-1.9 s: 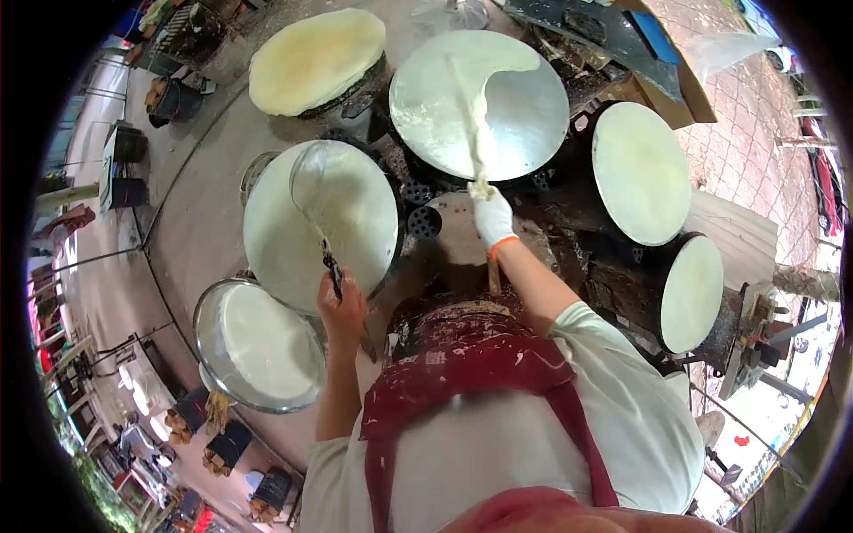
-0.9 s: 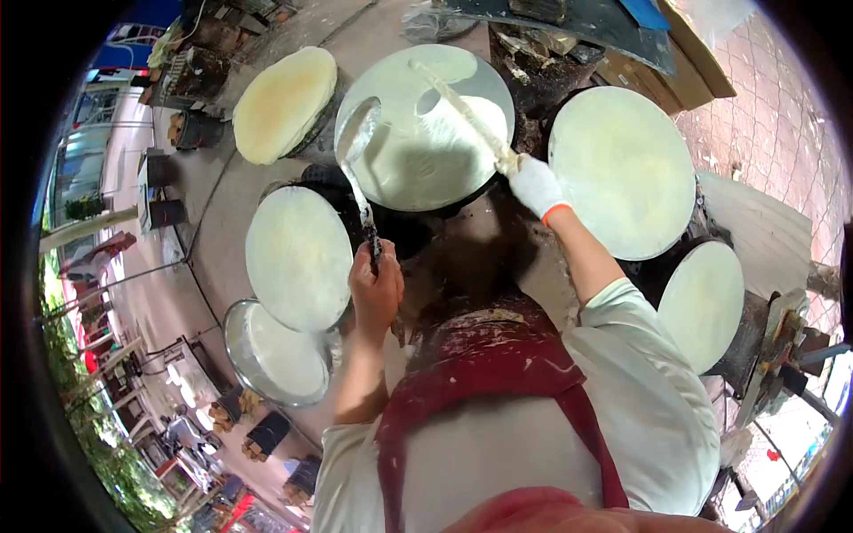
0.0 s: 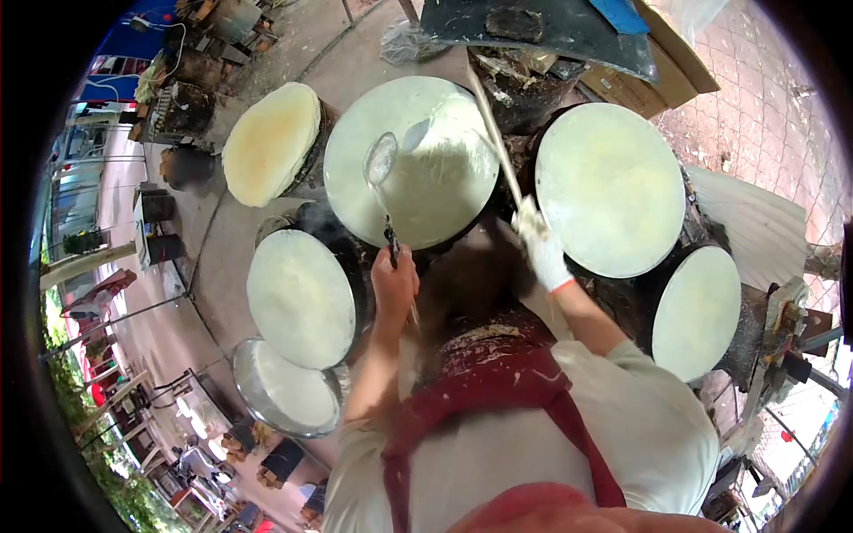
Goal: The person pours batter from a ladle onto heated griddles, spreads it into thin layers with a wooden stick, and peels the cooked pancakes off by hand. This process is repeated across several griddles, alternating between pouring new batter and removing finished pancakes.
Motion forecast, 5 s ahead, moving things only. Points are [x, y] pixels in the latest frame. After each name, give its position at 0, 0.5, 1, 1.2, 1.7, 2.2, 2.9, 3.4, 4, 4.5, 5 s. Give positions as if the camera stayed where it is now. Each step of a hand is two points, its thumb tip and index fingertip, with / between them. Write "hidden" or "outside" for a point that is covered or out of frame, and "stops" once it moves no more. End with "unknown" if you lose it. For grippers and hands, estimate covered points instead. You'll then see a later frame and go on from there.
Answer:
metal ladle: [384, 207] [387, 198] [390, 172] [375, 197] [321, 197] [452, 283] [672, 476] [699, 448] [671, 500] [616, 531] [324, 469]
wooden spreading stick: [504, 160] [481, 169] [471, 211] [464, 205] [439, 230] [573, 360] [673, 433] [726, 518] outside outside [496, 426]
thin round pancake: hidden hidden [664, 439] [664, 439] [664, 439] [664, 439] [654, 453] [689, 500] [680, 497] [682, 490] [682, 490]
left hand: [405, 245]/[410, 258] [405, 231]/[405, 246] [399, 186]/[401, 196] [386, 208]/[392, 216] [321, 236]/[337, 238] [414, 321]/[428, 326] [660, 480]/[656, 491] [690, 449]/[684, 458] [657, 509]/[654, 516] outside [330, 478]/[337, 480]
right hand: [513, 212]/[513, 203] [521, 205]/[515, 198] [491, 263]/[492, 248] [477, 255]/[479, 239] [454, 265]/[461, 251] [546, 408]/[564, 394] [653, 447]/[663, 448] [710, 521]/[713, 519] [657, 532]/outside outside [493, 467]/[507, 460]

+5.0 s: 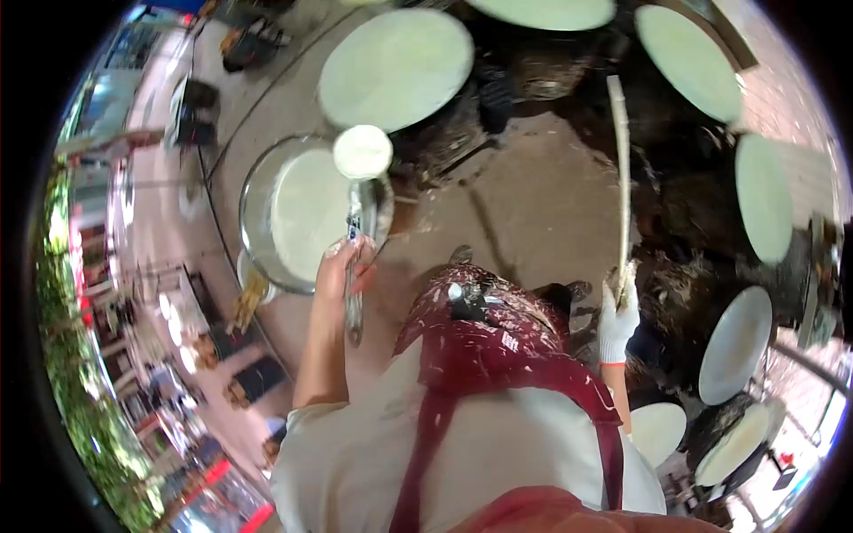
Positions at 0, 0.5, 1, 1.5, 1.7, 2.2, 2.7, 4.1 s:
metal ladle: [356, 213] [327, 193] [353, 264] [245, 289] [245, 249] [553, 221] [750, 426] [796, 316]
wooden spreading stick: [624, 200] [443, 219] [405, 286] [409, 292] [498, 256] [638, 339] [685, 448] [742, 383]
left hand: [357, 239]/[367, 248] [325, 216]/[321, 222] [355, 271]/[361, 279] [252, 316]/[263, 324] [246, 257]/[261, 264] [526, 223]/[524, 251] [747, 421]/[741, 425] [786, 318]/[784, 316]
right hand: [608, 287]/[629, 271] [478, 284]/[488, 264] [436, 325]/[447, 318] [451, 376]/[458, 353] [497, 340]/[512, 320] [585, 388]/[601, 383] [648, 457]/[651, 457] [725, 392]/[721, 389]

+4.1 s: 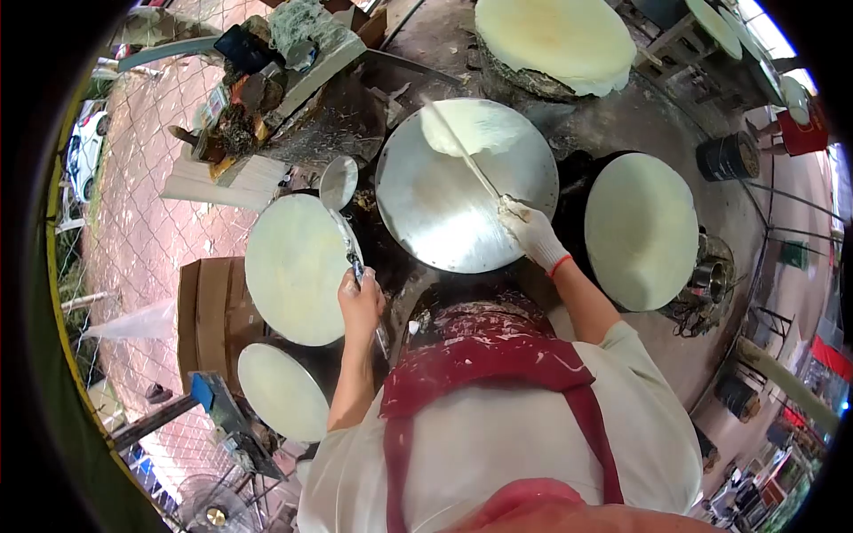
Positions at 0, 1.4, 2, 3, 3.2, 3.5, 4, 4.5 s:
metal ladle: [346, 237] [366, 280] [388, 254] [320, 340] [334, 341] [370, 341] [405, 336] [398, 349]
wooden spreading stick: [477, 171] [494, 152] [476, 198] [483, 250] [431, 255] [506, 233] [502, 235] [517, 130]
left hand: [369, 269]/[372, 275] [389, 299]/[393, 309] [394, 295]/[386, 298] [344, 370]/[347, 374] [360, 371]/[362, 375] [400, 370]/[402, 375] [434, 363]/[436, 367] [425, 375]/[428, 377]
right hand: [506, 216]/[505, 208] [531, 165]/[519, 154] [538, 203]/[525, 195] [479, 279]/[479, 284] [468, 297]/[479, 297] [516, 274]/[522, 277] [545, 280]/[552, 259] [534, 146]/[546, 122]

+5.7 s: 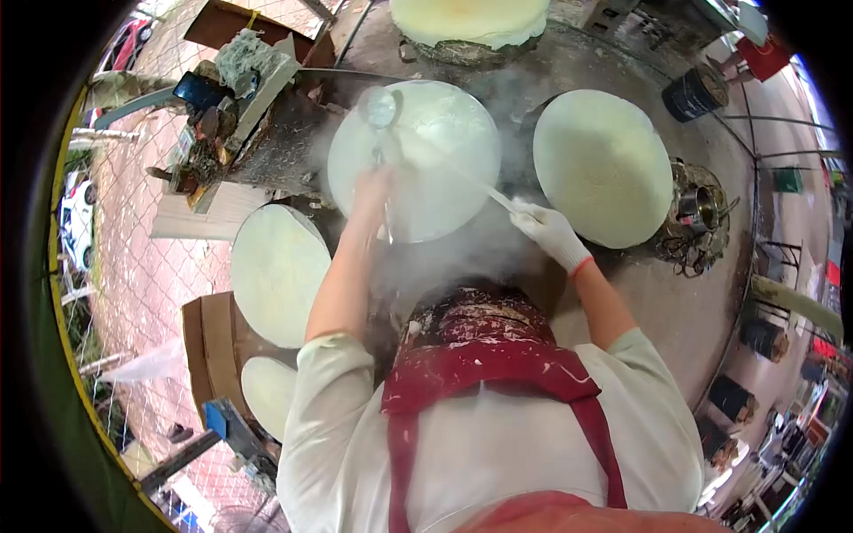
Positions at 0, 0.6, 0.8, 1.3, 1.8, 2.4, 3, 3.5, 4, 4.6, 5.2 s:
metal ladle: [380, 147] [375, 206] [333, 200] [331, 207] [459, 241] [348, 443] [304, 460] [279, 454] [267, 453] [246, 429] [300, 403]
wooden spreading stick: [482, 187] [424, 248] [463, 221] [536, 243] [602, 211] [411, 274] [322, 243] [251, 226] [196, 262] [231, 120] [369, 15]
thin round pancake: [280, 276] [280, 276] [280, 276] [280, 276] [280, 276] [280, 276] [280, 276] [280, 276] [266, 294] [297, 222] outside
left hand: [393, 172]/[395, 174] [396, 225]/[402, 211] [323, 234]/[333, 232] [321, 219]/[329, 225] [444, 270]/[466, 270] [361, 455]/[371, 450] [316, 471]/[318, 465] [296, 473]/[292, 462] [281, 469]/[280, 459] [255, 442]/[255, 438] [314, 434]/[314, 421]
right hand: [517, 218]/[515, 207] [436, 258]/[434, 253] [461, 244]/[460, 234] [553, 312]/[561, 293] [631, 281]/[638, 264] [480, 298]/[479, 268] [374, 261]/[370, 232] [281, 231]/[281, 201] [234, 268]/[231, 256] [251, 152]/[255, 124] outside

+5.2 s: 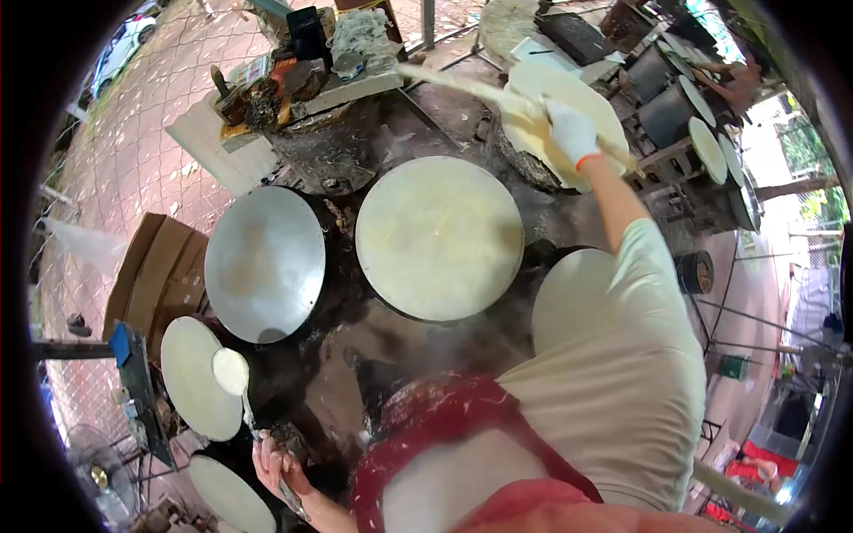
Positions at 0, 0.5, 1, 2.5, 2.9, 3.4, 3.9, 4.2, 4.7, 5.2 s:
metal ladle: [248, 413] [298, 502] outside outside outside outside [275, 460] [232, 296] [194, 263] [177, 344]
wooden spreading stick: [500, 96] [508, 130] [319, 475] outside outside [362, 507] [390, 347] [312, 254] [270, 246] [255, 255]
left hand: [250, 447]/[259, 439] [315, 527]/[322, 529] outside outside outside outside [276, 472]/[292, 478] [236, 300]/[243, 316] [209, 283]/[206, 279] [195, 367]/[198, 370]
right hand: [553, 117]/[544, 102] [537, 156]/[540, 143] [385, 479]/[368, 469] outside [440, 519]/[423, 515] [421, 509]/[408, 496] [443, 394]/[441, 373] [354, 310]/[362, 288] [288, 290]/[300, 277] [280, 289]/[289, 273]

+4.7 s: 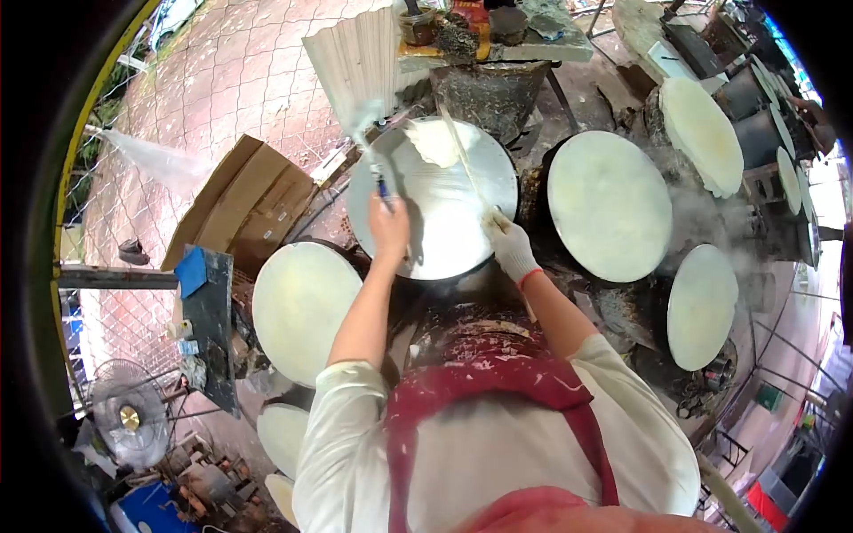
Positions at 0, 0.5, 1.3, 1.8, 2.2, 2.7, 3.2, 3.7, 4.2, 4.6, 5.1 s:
metal ladle: [375, 171] [316, 266] [318, 299] [337, 313] [345, 315] [357, 252] [398, 300] [289, 349] [324, 345] [357, 342] [369, 331]
wooden spreading stick: [469, 173] [451, 179] [480, 171] [467, 164] [451, 163] [431, 188] [477, 229] [444, 261] [474, 215] [492, 205] [471, 155]
left hand: [394, 196]/[385, 192] [339, 297]/[342, 301] [351, 319]/[355, 320] [370, 330]/[375, 339] [370, 329]/[375, 340] [370, 286]/[364, 292] [398, 337]/[393, 332] [318, 378]/[319, 381] [356, 370]/[359, 375] [391, 365]/[394, 370] [399, 355]/[402, 357]
right hand: [490, 222]/[494, 213] [485, 218]/[491, 205] [498, 178]/[493, 170] [492, 169]/[489, 171] [480, 168]/[473, 166] [481, 178]/[474, 178] [501, 274]/[499, 281] [442, 283]/[447, 295] [494, 257]/[502, 264] [524, 238]/[535, 241] [511, 184]/[519, 162]

